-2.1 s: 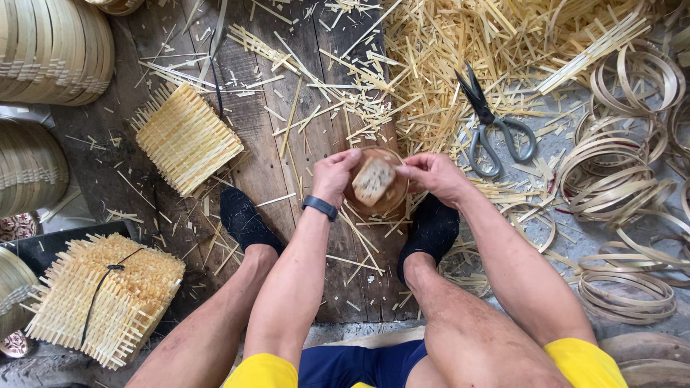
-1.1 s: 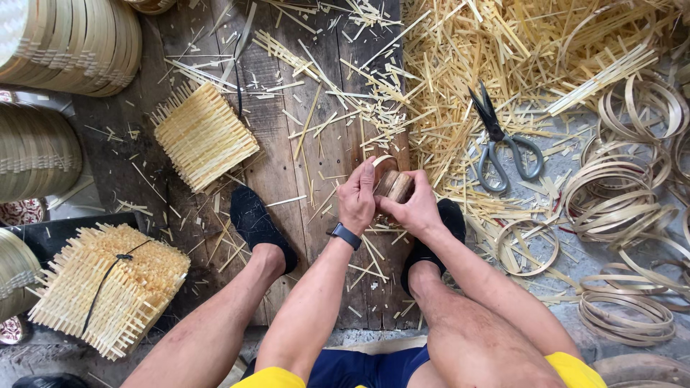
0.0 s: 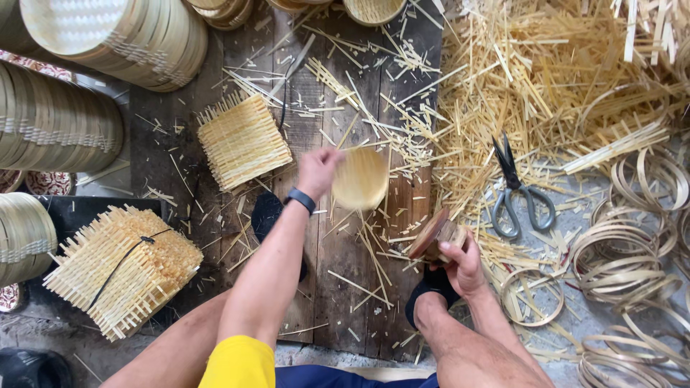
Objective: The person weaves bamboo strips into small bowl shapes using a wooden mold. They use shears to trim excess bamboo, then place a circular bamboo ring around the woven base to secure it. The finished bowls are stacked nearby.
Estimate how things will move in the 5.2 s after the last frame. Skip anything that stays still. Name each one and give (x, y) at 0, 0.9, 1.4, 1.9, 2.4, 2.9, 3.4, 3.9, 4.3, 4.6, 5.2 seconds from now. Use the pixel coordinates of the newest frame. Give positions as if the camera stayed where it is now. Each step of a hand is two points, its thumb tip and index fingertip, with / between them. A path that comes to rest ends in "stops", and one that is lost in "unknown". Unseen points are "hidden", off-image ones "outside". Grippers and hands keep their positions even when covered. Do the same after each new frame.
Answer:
round wooden mold with handle: (438, 237) (387, 214) (386, 212) (387, 214) (386, 214) (386, 215) hidden hidden hidden hidden hidden
small woven bamboo bowl: (360, 179) (351, 49) stops
woven bamboo mat: (244, 140) (244, 140) (243, 134) (249, 120) (249, 120) (245, 125) (391, 204) (388, 211) stops
woven bamboo mat: hidden hidden hidden (256, 116) (255, 110) (273, 138) (264, 142) stops
thin bamboo ring: (532, 297) (532, 297) (532, 297) (532, 297) (532, 297) (532, 297) (532, 297) (532, 297) (532, 297) (532, 296) (529, 238)
left hand: (338, 145)/(339, 145) (350, 194)/(341, 176) (242, 173)/(238, 160) (236, 151)/(235, 153) (231, 146)/(228, 136) (229, 150)/(228, 141) (376, 242)/(383, 235) (363, 212)/(355, 200) (376, 212)/(363, 197) (370, 203)/(346, 186) (474, 260)/(483, 239)
right hand: (447, 244)/(446, 223) (412, 220)/(411, 211) (416, 227)/(410, 230) (424, 228)/(416, 227) (424, 227)/(416, 226) (425, 227)/(416, 226) (431, 219)/(424, 214) (416, 221)/(422, 218) (453, 224)/(458, 220) (579, 294)/(589, 297) (573, 299)/(574, 292)

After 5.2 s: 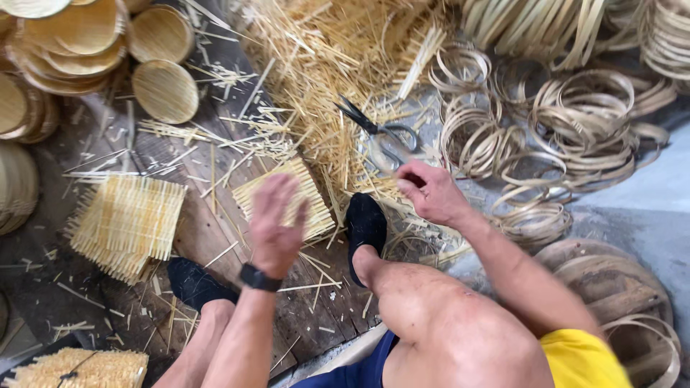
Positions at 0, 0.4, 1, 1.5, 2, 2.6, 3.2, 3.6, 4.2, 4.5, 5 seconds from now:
thin bamboo ring: (390, 162) (302, 223) (286, 297) (233, 242) (249, 231) (279, 211) (278, 214) (278, 215) (272, 214) (277, 209) (270, 207)
left hand: (301, 200)/(290, 180) (237, 257)/(255, 237) (130, 269)/(185, 309) (127, 253)/(148, 257) (175, 234)/(188, 247) (241, 225)/(237, 222) (244, 227)/(239, 225) (243, 228)/(237, 225) (240, 215)/(234, 209) (247, 189)/(249, 186) (249, 181)/(252, 185)
right hand: (403, 184)/(402, 179) (242, 274)/(234, 246) (190, 319)/(195, 319) (226, 212)/(224, 235) (234, 213)/(250, 227) (286, 198)/(289, 190) (291, 203)/(294, 195) (287, 203)/(292, 196) (280, 207)/(290, 212) (274, 236)/(280, 243) (268, 186)/(280, 189)

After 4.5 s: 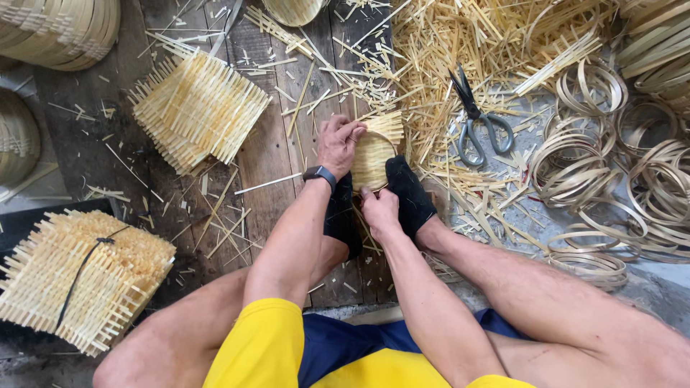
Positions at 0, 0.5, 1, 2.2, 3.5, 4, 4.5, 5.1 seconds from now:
metal shears: (475, 116) (475, 116) (475, 116) (466, 140) (432, 134) (441, 134) (438, 131) (432, 128)
woven bamboo mat: (373, 153) (369, 155) (370, 161) (370, 161) (372, 96) (377, 103) (367, 114) (361, 115)
left hand: (364, 128)/(364, 125) (363, 120)/(360, 124) (351, 125)/(349, 130) (384, 139)/(401, 100) (393, 146)/(380, 106) (381, 149)/(401, 118) (407, 149)/(397, 111) (396, 145)/(388, 105)
right hand: (362, 186)/(363, 195) (386, 134)/(393, 141) (415, 124)/(422, 134) (476, 161)/(483, 147) (451, 137)/(465, 128) (459, 133)/(471, 126) (453, 137)/(471, 121) (453, 131)/(465, 121)

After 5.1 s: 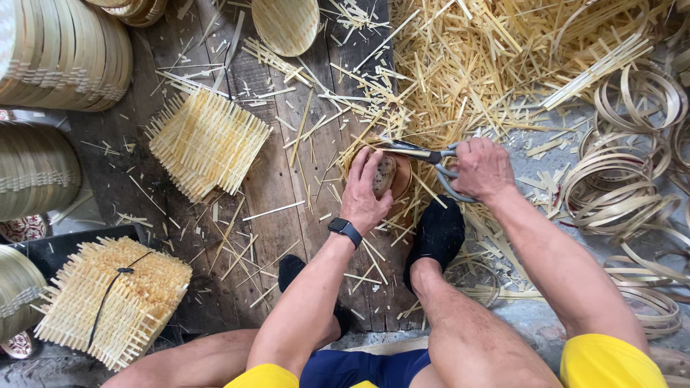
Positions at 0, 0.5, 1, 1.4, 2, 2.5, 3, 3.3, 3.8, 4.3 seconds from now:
metal shears: (436, 158) (442, 165) (445, 166) (438, 162) (433, 161) (430, 159) (475, 140) (481, 146) stops
woven bamboo mat: (351, 154) (354, 149) (356, 147) (360, 146) (364, 148) (363, 148) (384, 147) (394, 156) (385, 210) (378, 212)
thin bamboo ring: hidden hidden hidden hidden hidden hidden hidden (393, 158) (386, 183) (378, 184)
left hand: (385, 189)/(373, 150) (383, 185)/(363, 153) (373, 193)/(378, 157) (388, 195)/(369, 156) (383, 202)/(385, 159) (381, 205)/(400, 172) (358, 148)/(354, 153) (378, 150)/(375, 150) (354, 153)/(361, 159) (354, 184)/(362, 184)
right hand: (454, 167)/(468, 156) (460, 175)/(471, 167) (461, 170)/(476, 167) (455, 170)/(470, 161) (452, 173)/(469, 159) (446, 172)/(466, 157) (471, 171)/(491, 153) (409, 174)/(411, 169) (412, 179)/(408, 185) (402, 188)/(404, 194)

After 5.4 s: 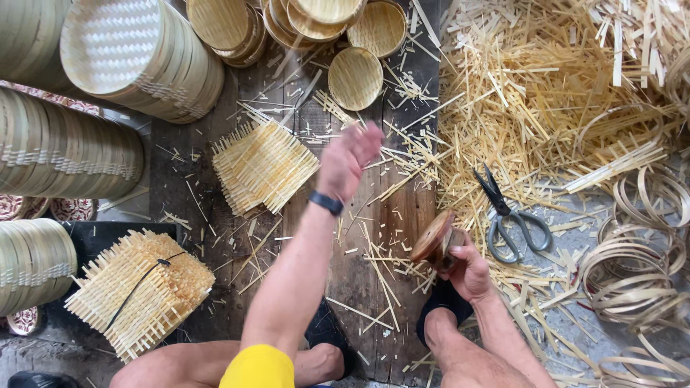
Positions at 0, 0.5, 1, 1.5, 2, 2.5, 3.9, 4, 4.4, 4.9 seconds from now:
round wooden mold with handle: (440, 241) (398, 226) (394, 224) hidden hidden hidden hidden hidden hidden hidden
woven bamboo mat: (275, 165) (275, 165) (291, 144) (400, 222) stops
thin bamboo ring: hidden hidden hidden hidden hidden (675, 313) outside outside outside (393, 304)
left hand: (351, 131)/(365, 135) (367, 209)/(359, 196) (295, 192)/(296, 177) (375, 228)/(362, 212) (382, 225)/(375, 216) (365, 218)/(351, 208) (484, 341)/(502, 356) (455, 324)/(480, 358) (385, 272)/(392, 327) (353, 247)/(367, 261)
right hand: (456, 249)/(446, 226) (416, 232)/(413, 229) (437, 227)/(429, 224) (424, 228)/(429, 228) (459, 225)/(467, 216) (673, 323)/(681, 325) outside outside (417, 346)/(419, 348) (452, 266)/(432, 288)

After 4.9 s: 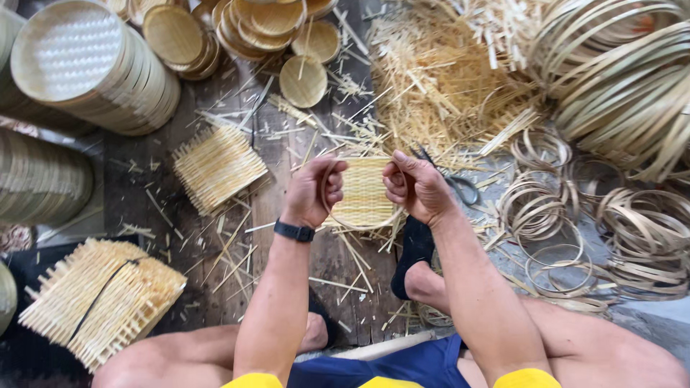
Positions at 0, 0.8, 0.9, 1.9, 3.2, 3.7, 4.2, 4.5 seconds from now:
woven bamboo mat: (363, 192) (363, 192) (363, 192) (363, 192) (366, 183) (363, 184) (365, 169) (365, 169)
thin bamboo ring: (364, 194) (356, 183) (356, 187) (357, 187) (364, 180) (363, 178) hidden hidden
left hand: (328, 155)/(339, 165) (330, 174)/(327, 172) (331, 180)/(328, 177) (333, 188)/(328, 186) (361, 154)/(359, 157) (363, 147)/(358, 155) (363, 205)/(367, 200) (373, 189)/(348, 167)
right hand: (400, 152)/(389, 173) (380, 179)/(384, 179) (379, 179)/(383, 177) (379, 179)/(381, 176) (369, 196)/(368, 207) (378, 160)/(383, 170) (478, 182)/(486, 181) (448, 195)/(460, 178)

